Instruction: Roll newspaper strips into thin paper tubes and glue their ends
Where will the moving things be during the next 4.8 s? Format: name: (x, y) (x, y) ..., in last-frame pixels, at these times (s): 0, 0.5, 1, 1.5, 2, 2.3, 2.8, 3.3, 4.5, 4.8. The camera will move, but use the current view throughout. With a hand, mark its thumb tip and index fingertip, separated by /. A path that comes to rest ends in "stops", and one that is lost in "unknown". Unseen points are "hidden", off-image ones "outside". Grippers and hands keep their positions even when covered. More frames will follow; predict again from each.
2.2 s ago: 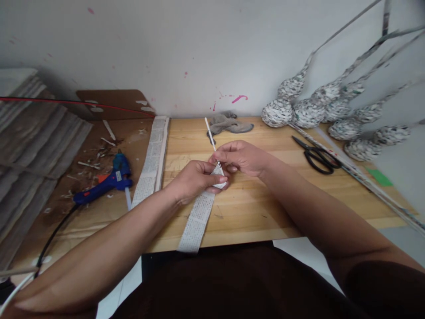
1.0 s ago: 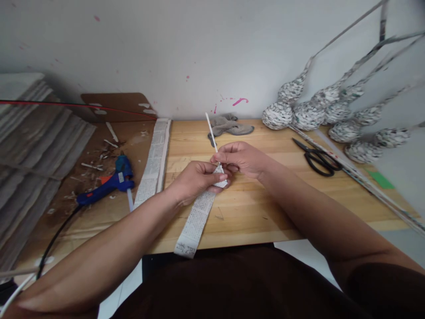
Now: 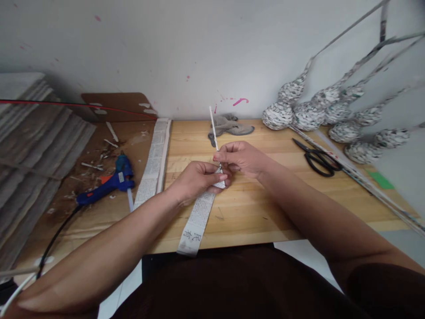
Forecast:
newspaper strip partly rolled into a thin tube: (218, 180) (219, 181) (212, 171) (210, 167) (213, 173) (214, 176) (212, 175) (214, 176) (216, 180) (215, 180)
left hand: (232, 176)/(231, 179) (232, 177)/(231, 181) (225, 165)/(225, 165) (220, 159)/(221, 160) (226, 167)/(224, 171) (225, 169)/(224, 174) (223, 167)/(224, 169) (224, 167)/(225, 170) (228, 172)/(226, 177) (228, 171)/(227, 175)
right hand: (212, 156)/(220, 160) (211, 152)/(219, 159) (225, 130)/(230, 128) (217, 132)/(221, 142) (205, 141)/(204, 148) (203, 144)/(209, 149) (205, 146)/(207, 151) (203, 147)/(208, 152) (210, 136)/(211, 141) (209, 137)/(213, 144)

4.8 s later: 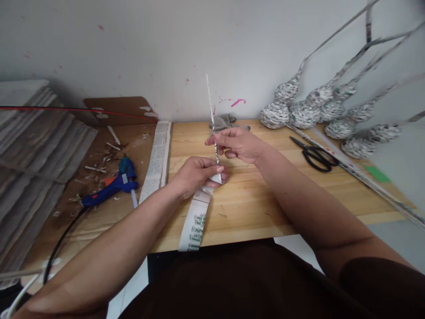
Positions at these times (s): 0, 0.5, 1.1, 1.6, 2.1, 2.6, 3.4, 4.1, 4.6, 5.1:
newspaper strip partly rolled into a thin tube: (216, 177) (217, 178) (216, 176) (208, 162) (201, 156) (207, 163) (219, 178) (218, 178) stops
left hand: (229, 169)/(227, 173) (228, 169)/(227, 174) (226, 166)/(227, 170) (212, 147)/(212, 151) (198, 141)/(202, 143) (210, 150)/(213, 153) (229, 170)/(228, 174) (229, 170)/(227, 175) (231, 172)/(227, 179) (230, 172)/(226, 181)
right hand: (210, 136)/(213, 143) (210, 136)/(216, 143) (210, 147)/(214, 151) (206, 151)/(203, 150) (200, 162)/(208, 168) (213, 147)/(212, 154) (210, 129)/(212, 138) (213, 125)/(211, 136) (214, 126)/(213, 136) (218, 119)/(220, 131)

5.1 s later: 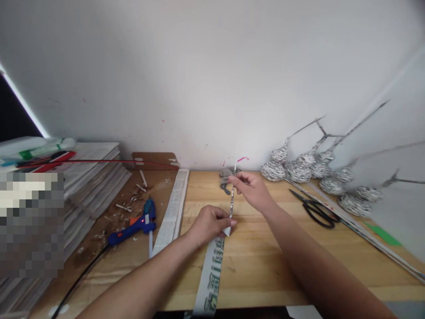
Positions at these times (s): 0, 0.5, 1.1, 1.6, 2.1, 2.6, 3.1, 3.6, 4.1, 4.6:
newspaper strip partly rolled into a thin tube: (227, 229) (231, 238) (226, 220) (226, 217) (211, 202) (212, 204) (211, 202) (214, 203) stops
left hand: (239, 221)/(235, 230) (243, 234)/(236, 242) (235, 212)/(233, 215) (232, 206)/(231, 210) (214, 189)/(214, 191) (217, 191)/(215, 193) (214, 189)/(213, 191) (217, 193)/(214, 194) (217, 193)/(214, 194) (217, 194)/(215, 191)
right hand: (229, 178)/(230, 185) (251, 160)/(243, 169) (225, 189)/(220, 194) (222, 185)/(222, 192) (214, 200)/(219, 203) (213, 201)/(218, 208) (214, 201)/(217, 204) (215, 196)/(219, 198) (215, 196)/(216, 197) (214, 196)/(214, 198)

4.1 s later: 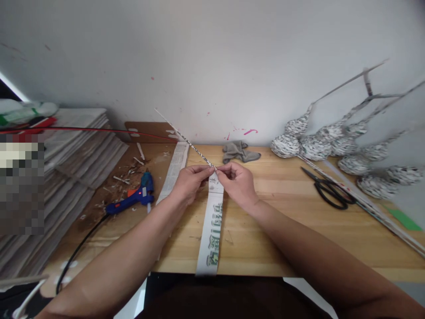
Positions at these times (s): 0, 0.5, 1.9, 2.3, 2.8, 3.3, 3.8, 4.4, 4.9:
right hand: (216, 172)/(217, 173) (215, 172)/(215, 174) (217, 174)/(211, 169) (217, 176)/(207, 170) (216, 172)/(214, 173) (218, 171)/(218, 174) (219, 173)/(216, 174) (218, 174)/(211, 170) (217, 175)/(210, 169)

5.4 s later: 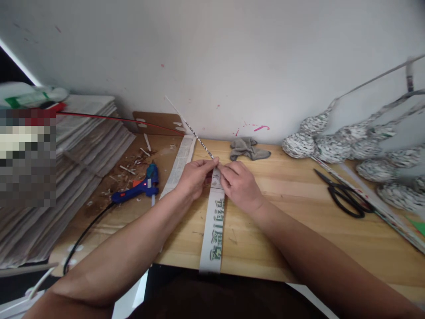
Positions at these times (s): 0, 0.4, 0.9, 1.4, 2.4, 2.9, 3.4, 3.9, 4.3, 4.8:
newspaper strip partly rolled into a thin tube: (216, 175) (216, 176) (216, 173) (217, 175) (223, 184) (221, 189) (223, 188) stops
left hand: (222, 159)/(217, 165) (222, 160)/(216, 165) (221, 159)/(213, 163) (222, 161)/(216, 165) (234, 174)/(227, 174) (230, 177)/(227, 178) (223, 179)/(226, 182) (234, 177)/(230, 178) (237, 178)/(232, 179) (231, 176)/(229, 179)
right hand: (223, 173)/(215, 165) (225, 173)/(218, 170) (225, 173)/(224, 170) (219, 172)/(221, 177) (229, 170)/(230, 171) (232, 175)/(229, 176) (230, 176)/(230, 177) (231, 174)/(230, 170) (228, 171)/(225, 169) (226, 171)/(224, 168)

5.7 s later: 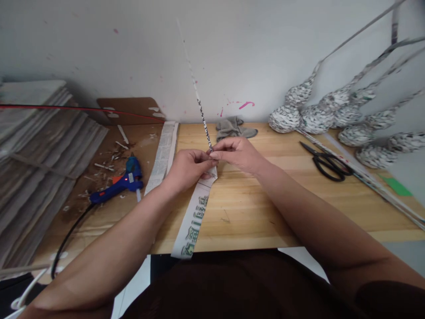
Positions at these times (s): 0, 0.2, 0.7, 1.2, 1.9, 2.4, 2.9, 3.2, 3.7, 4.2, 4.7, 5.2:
newspaper strip partly rolled into a thin tube: (211, 172) (213, 174) (214, 171) (209, 163) (208, 160) (205, 156) (206, 160) (204, 159) (210, 167) (219, 177) (219, 175) (218, 173)
left hand: (222, 163)/(216, 165) (223, 165)/(218, 166) (219, 160)/(217, 163) (212, 149)/(208, 149) (208, 148)/(205, 147) (204, 143)/(201, 142) (207, 146)/(204, 146) (204, 146)/(202, 145) (215, 155)/(211, 149) (227, 168)/(218, 149) (228, 166)/(222, 166) (225, 161)/(219, 164)
right hand: (211, 157)/(211, 153) (210, 158)/(214, 154) (208, 155)/(215, 153) (208, 154)/(211, 155) (213, 155)/(205, 153) (212, 156)/(208, 153) (204, 155)/(207, 158) (206, 159)/(214, 168) (216, 146)/(213, 147) (215, 154)/(214, 162) (213, 150)/(218, 156) (230, 137)/(231, 133)

